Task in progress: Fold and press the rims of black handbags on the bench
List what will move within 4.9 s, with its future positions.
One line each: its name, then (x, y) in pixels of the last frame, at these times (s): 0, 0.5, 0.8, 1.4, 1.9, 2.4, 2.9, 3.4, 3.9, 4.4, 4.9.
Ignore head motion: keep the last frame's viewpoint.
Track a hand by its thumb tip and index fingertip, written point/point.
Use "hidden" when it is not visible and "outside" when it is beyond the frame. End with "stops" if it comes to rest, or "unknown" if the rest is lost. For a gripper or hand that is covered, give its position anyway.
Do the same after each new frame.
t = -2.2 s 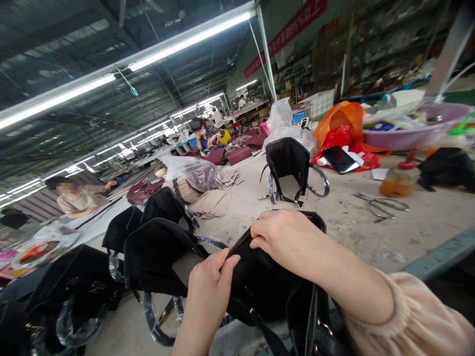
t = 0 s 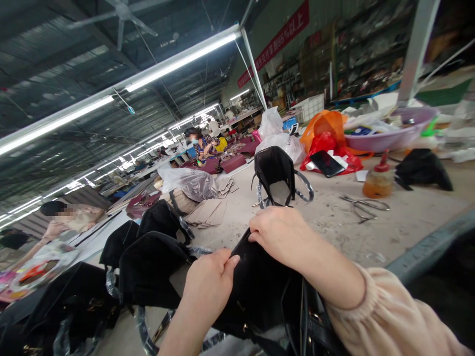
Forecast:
black handbag: (267, 295) (267, 294) (268, 294) (272, 291) (271, 290) (270, 290) (269, 288) (269, 288) (257, 297) (255, 296) (286, 313)
left hand: (232, 256)/(229, 274) (234, 258)/(229, 277) (235, 258)/(230, 274) (245, 244)/(236, 260) (247, 246)/(241, 261) (248, 247)/(254, 251) (251, 230)/(242, 242) (248, 227)/(246, 240) (245, 227)/(235, 245) (236, 251)/(228, 271) (244, 313)/outside
right hand: (252, 234)/(260, 237) (253, 232)/(259, 234) (253, 232)/(256, 234) (266, 224)/(266, 225) (263, 222)/(266, 226) (264, 221)/(264, 226) (262, 212)/(257, 207) (277, 224)/(280, 203) outside/(265, 302) (337, 346)/(275, 268) (325, 255)/(323, 252)

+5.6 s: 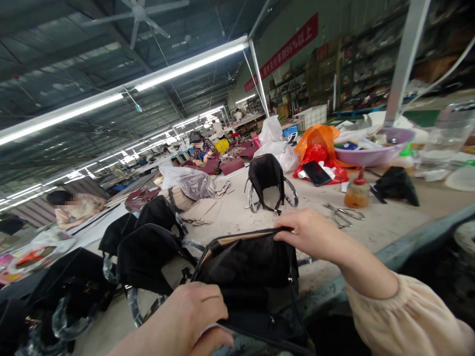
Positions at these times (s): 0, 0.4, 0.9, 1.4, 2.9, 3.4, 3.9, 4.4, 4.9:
black handbag: (249, 290) (252, 280) (250, 279) (247, 274) (244, 270) stops
left hand: (234, 328)/(231, 331) (248, 247)/(247, 234) (250, 237)/(246, 244) (250, 235)/(243, 245) (243, 237)/(235, 247) (241, 233)/(233, 244) (240, 231)/(233, 242) (234, 237)/(225, 245) (232, 230)/(225, 239)
right hand: (277, 233)/(278, 236) (272, 235)/(274, 239) (270, 245)/(265, 238) (261, 239)/(263, 238) (258, 232)/(265, 239) (256, 231)/(267, 238) (253, 236)/(252, 225) (252, 229)/(263, 236) (253, 228)/(262, 235)

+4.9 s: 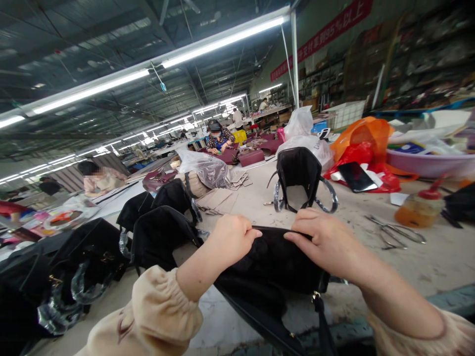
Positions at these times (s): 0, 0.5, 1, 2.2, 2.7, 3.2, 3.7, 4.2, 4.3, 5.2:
black handbag: (271, 283) (270, 284) (268, 286) (269, 285) (272, 287) (276, 293) (281, 290) stops
left hand: (259, 231)/(248, 239) (257, 231)/(247, 240) (257, 239)/(245, 245) (246, 228)/(236, 237) (247, 234)/(242, 232) (242, 231)/(241, 234) (247, 224)/(244, 232) (247, 224)/(244, 231) (248, 224)/(244, 232) (245, 232)/(245, 217)
right hand: (287, 232)/(298, 243) (280, 241)/(284, 230) (272, 233)/(281, 242) (264, 236)/(276, 239) (262, 231)/(266, 238) (267, 232)/(273, 239) (272, 229)/(278, 236) (270, 230)/(278, 235) (270, 229)/(275, 234) (258, 226)/(263, 232)

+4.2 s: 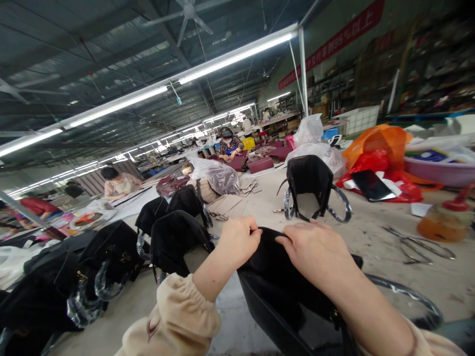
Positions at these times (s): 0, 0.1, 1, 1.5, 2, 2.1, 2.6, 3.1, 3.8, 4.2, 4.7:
black handbag: (294, 299) (293, 298) (292, 298) (294, 292) (295, 293) (295, 292) (291, 297) (290, 301) (287, 330) (288, 326) (289, 315)
left hand: (259, 230)/(256, 236) (259, 230)/(256, 237) (257, 238)/(257, 223) (258, 232)/(262, 228) (260, 231)/(264, 228) (260, 231)/(264, 228) (256, 234)/(265, 235) (231, 239)/(233, 233) outside (241, 255)/(240, 253) (244, 245)/(244, 251)
right hand: (282, 236)/(289, 242) (282, 236)/(287, 241) (270, 233)/(275, 238) (299, 240)/(307, 237) (296, 245)/(311, 246) (289, 243)/(300, 241) (269, 233)/(269, 238) (267, 232)/(269, 241) (266, 245)/(266, 253) (263, 244)/(265, 250) (262, 242)/(263, 248)

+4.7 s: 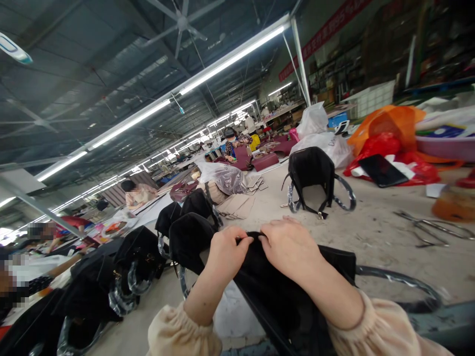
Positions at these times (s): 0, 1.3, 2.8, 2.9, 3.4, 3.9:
black handbag: (291, 297) (284, 292) stops
left hand: (248, 238)/(248, 243) (247, 238)/(244, 244) (247, 240)/(244, 231) (247, 241)/(241, 226) (249, 238)/(240, 251) (248, 239)/(239, 249)
right hand: (264, 234)/(266, 240) (261, 243)/(265, 240) (255, 233)/(259, 240) stops

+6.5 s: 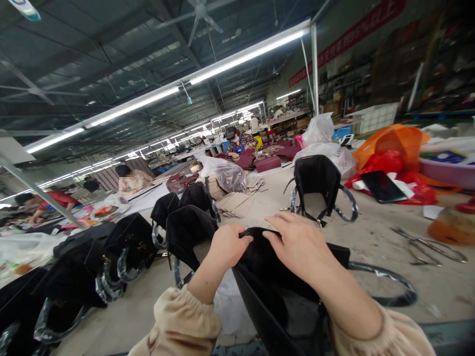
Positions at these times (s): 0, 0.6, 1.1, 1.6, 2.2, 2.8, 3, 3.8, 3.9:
black handbag: (288, 292) (285, 291) (287, 295) (291, 296) (290, 293) (290, 291) (289, 291) (283, 285) (282, 284)
left hand: (251, 237)/(245, 245) (250, 241)/(245, 244) (240, 251)/(240, 231) (248, 237)/(250, 232) (247, 232)/(249, 233) (246, 231)/(249, 233) (246, 232)/(247, 236) (242, 233)/(244, 238) (241, 234)/(243, 238)
right hand: (271, 227)/(266, 222) (262, 231)/(266, 238) (263, 230)/(268, 236) (266, 232)/(270, 237) (265, 229)/(271, 234) (266, 228)/(272, 233) (265, 228)/(271, 233) (256, 229)/(259, 230) (256, 229)/(257, 231)

